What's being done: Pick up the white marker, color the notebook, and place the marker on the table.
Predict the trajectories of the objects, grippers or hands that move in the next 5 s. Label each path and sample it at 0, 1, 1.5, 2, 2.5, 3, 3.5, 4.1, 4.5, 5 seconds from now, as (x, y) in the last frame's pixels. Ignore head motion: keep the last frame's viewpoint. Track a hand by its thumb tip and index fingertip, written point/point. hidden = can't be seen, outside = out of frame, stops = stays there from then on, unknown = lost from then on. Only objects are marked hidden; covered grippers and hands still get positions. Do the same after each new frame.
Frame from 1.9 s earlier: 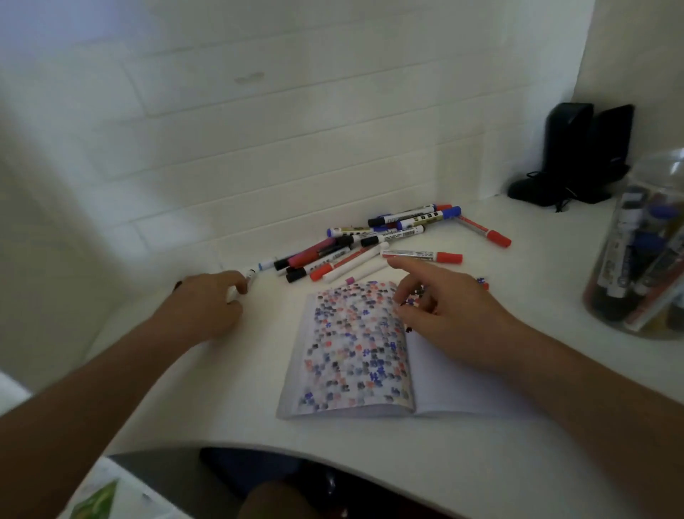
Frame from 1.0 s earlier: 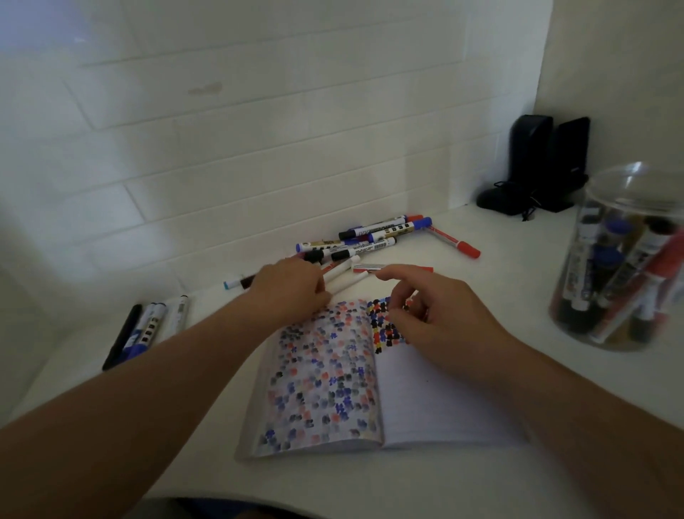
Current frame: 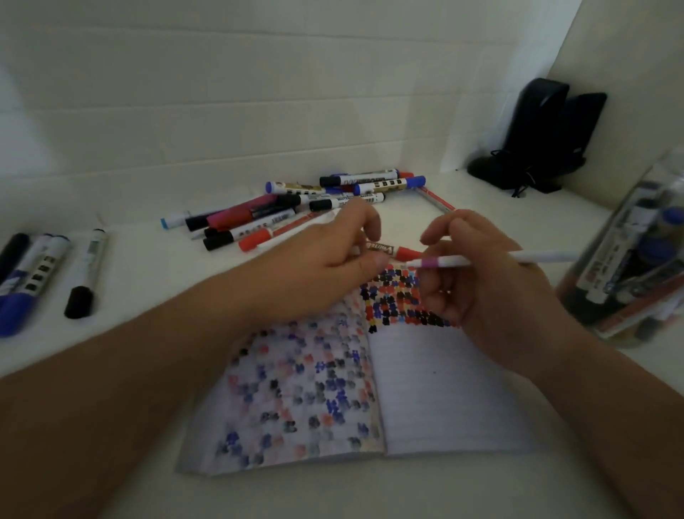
thin white pen with pink band: (486, 258) (432, 293) (428, 296) (429, 297) (430, 300) (456, 261) (432, 264) (417, 264) (404, 226) (243, 229)
left hand: (388, 256)/(385, 248) (377, 310)/(389, 311) (379, 309)/(390, 313) (377, 309)/(388, 312) (377, 309)/(389, 313) (359, 261)/(370, 262) (363, 259)/(377, 263) (362, 250)/(370, 257) (363, 231)/(366, 237) (218, 245)/(211, 251)
right hand: (439, 224)/(424, 247) (389, 306)/(411, 314) (386, 309)/(411, 317) (384, 307)/(409, 318) (388, 311)/(413, 317) (443, 245)/(427, 253) (447, 252)/(415, 257) (421, 250)/(425, 266) (411, 247)/(430, 214) (418, 252)/(420, 242)

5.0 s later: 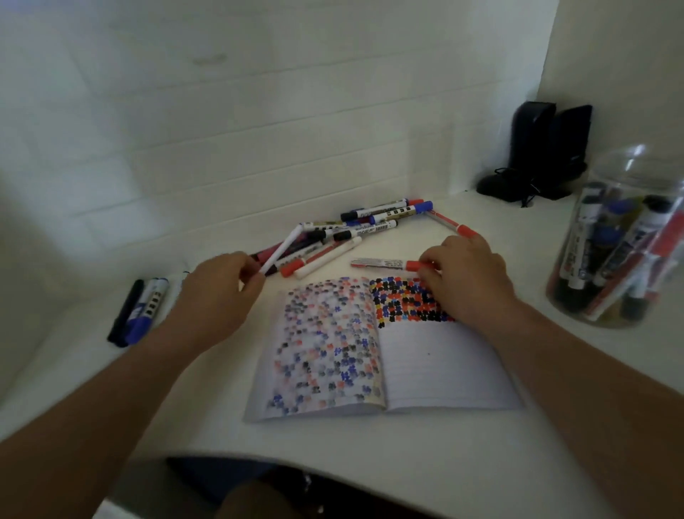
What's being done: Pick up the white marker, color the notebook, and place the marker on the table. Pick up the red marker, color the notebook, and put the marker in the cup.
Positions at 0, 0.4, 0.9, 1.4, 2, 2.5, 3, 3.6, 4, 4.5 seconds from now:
thin white pen with pink band: (276, 255) (245, 268) (207, 284) (167, 301) stops
red-capped whiteboard marker: (390, 264) (391, 253) (382, 250) (374, 211) (438, 253) (429, 264) (435, 262) (441, 266) (437, 266) (434, 270)
left hand: (263, 271)/(259, 277) (180, 304)/(181, 301) (225, 275)/(226, 277) (382, 225)/(392, 231) (385, 252)/(400, 230) (210, 299)/(209, 303) (167, 303)/(162, 309) (417, 276)/(407, 273) (409, 274)/(399, 279) (409, 275)/(398, 284)
right hand: (416, 263)/(421, 255) (420, 255)/(422, 252) (419, 256)/(420, 251) (399, 245)/(394, 251) (416, 232)/(393, 240) (407, 247)/(391, 261) (413, 245)/(397, 260) (401, 252)/(420, 269) (400, 255)/(425, 272) (393, 256)/(419, 273)

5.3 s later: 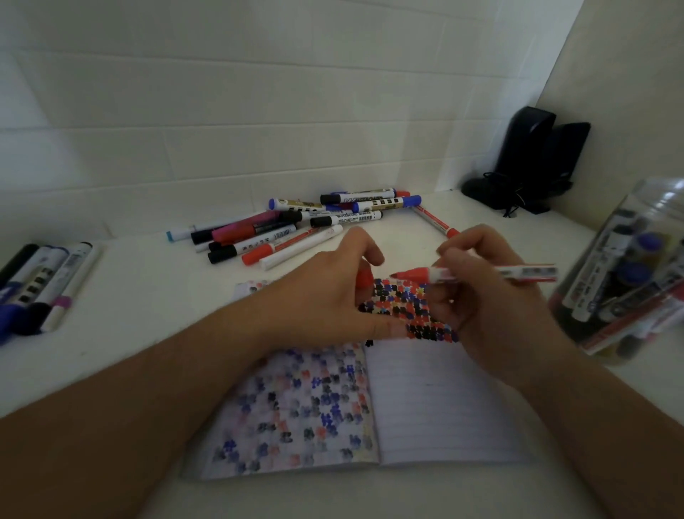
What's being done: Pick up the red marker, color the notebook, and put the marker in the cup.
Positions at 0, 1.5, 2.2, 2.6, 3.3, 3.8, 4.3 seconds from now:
red-capped whiteboard marker: (476, 274) (444, 306) (448, 305) (448, 304) (467, 286) (443, 274) (442, 265)
left hand: (406, 328)/(384, 266) (380, 323)/(373, 304) (382, 322)/(373, 304) (383, 321)/(375, 305) (384, 319)/(376, 297) (390, 292)/(391, 282) (392, 276)/(394, 274)
right hand: (440, 259)/(448, 267) (400, 317)/(418, 327) (400, 312)/(419, 325) (400, 310)/(422, 322) (412, 286)/(437, 300) (448, 245)/(407, 268) (445, 246)/(407, 261)

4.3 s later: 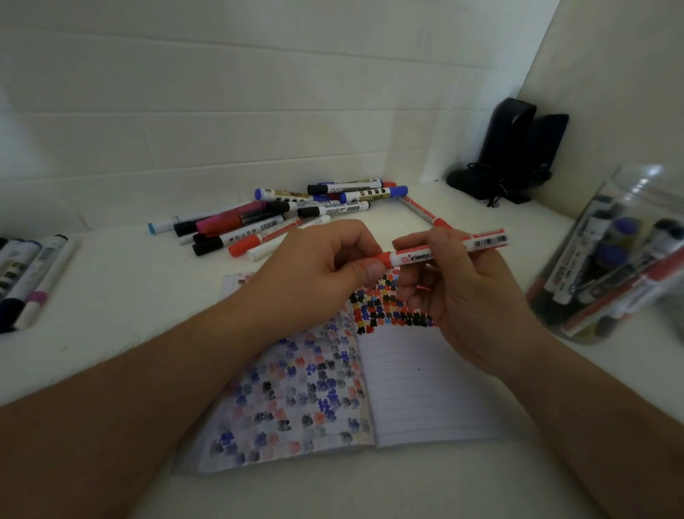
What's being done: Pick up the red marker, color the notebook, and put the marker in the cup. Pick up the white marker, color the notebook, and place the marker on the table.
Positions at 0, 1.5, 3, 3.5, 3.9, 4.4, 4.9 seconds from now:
red-capped whiteboard marker: (433, 250) (635, 257) hidden hidden hidden hidden hidden
all-white marker: (289, 238) (289, 238) (389, 271) (389, 280) (409, 286) (491, 233) (445, 284)
left hand: (383, 263)/(385, 261) (390, 281)/(401, 272) (395, 267)/(386, 261) (379, 288)/(372, 273) (381, 289)/(368, 278) (369, 314)/(385, 309) (368, 319)/(383, 312)
right hand: (436, 231)/(398, 247) outside (372, 284)/(367, 249) (377, 277)/(367, 270) (380, 290)/(382, 267) (445, 239)/(440, 234) (395, 294)/(417, 303)

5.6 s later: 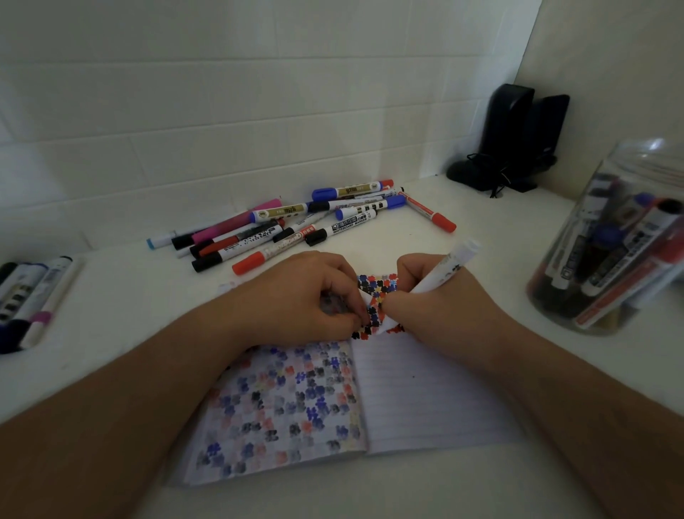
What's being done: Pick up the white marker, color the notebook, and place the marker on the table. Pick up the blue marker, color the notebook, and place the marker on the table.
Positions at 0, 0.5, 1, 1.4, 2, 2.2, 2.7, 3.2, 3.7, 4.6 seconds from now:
all-white marker: (429, 285) (431, 283) (432, 279) (444, 267) (450, 250) (429, 252) (419, 242) (380, 225) (74, 307) hidden
white marker with light blue ends: (178, 235) (178, 235) (178, 235) (178, 235) (178, 235) (178, 235) (178, 235) (178, 235) (178, 235) (196, 222)
left hand: (364, 324)/(374, 320) (363, 323)/(373, 320) (363, 322)/(375, 317) (353, 280)/(380, 285) (345, 251)/(375, 253) (354, 260)/(379, 257) (358, 256)/(377, 254) (347, 250)/(356, 253) (100, 305)/(109, 293) (132, 242)/(148, 233)
right hand: (384, 298)/(412, 303) (386, 294)/(413, 303) (389, 288)/(413, 299) (393, 273)/(417, 287) (406, 254)/(412, 250) (402, 243)/(393, 249) (414, 227)/(387, 240) (361, 251)/(381, 216) (313, 358)/(307, 314) (330, 325)/(305, 305)

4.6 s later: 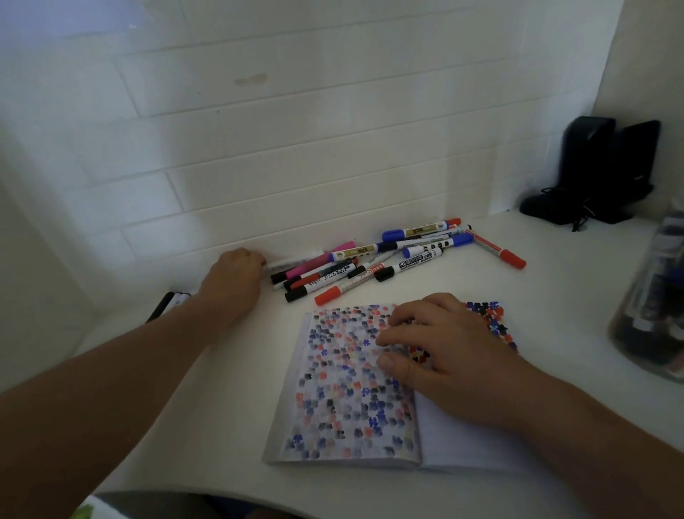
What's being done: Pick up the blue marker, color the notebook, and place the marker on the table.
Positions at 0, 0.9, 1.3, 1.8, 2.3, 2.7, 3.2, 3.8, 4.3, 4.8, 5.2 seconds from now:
white marker with light blue ends: (289, 262) (488, 298) (499, 302) (512, 295) (493, 312) (491, 314) (496, 313) (499, 308) (524, 287) (487, 291) (485, 284)
left hand: (244, 278)/(255, 271) (449, 311)/(441, 311) (454, 316)/(446, 310) (428, 332)/(437, 323) (430, 341)/(446, 316) (428, 344)/(428, 330) (431, 343)/(429, 329) (431, 342)/(428, 330) (432, 330)/(428, 318) (440, 318)/(431, 305) (434, 304)/(434, 289)
right hand: (388, 348)/(372, 332) (441, 289)/(462, 298) (446, 298)/(468, 305) (437, 316)/(461, 319) (429, 329)/(459, 334) (432, 335)/(469, 338) (442, 334)/(458, 329) (441, 328)/(469, 330) (459, 294)/(483, 305) (450, 289)/(452, 296) (468, 269)/(450, 281)

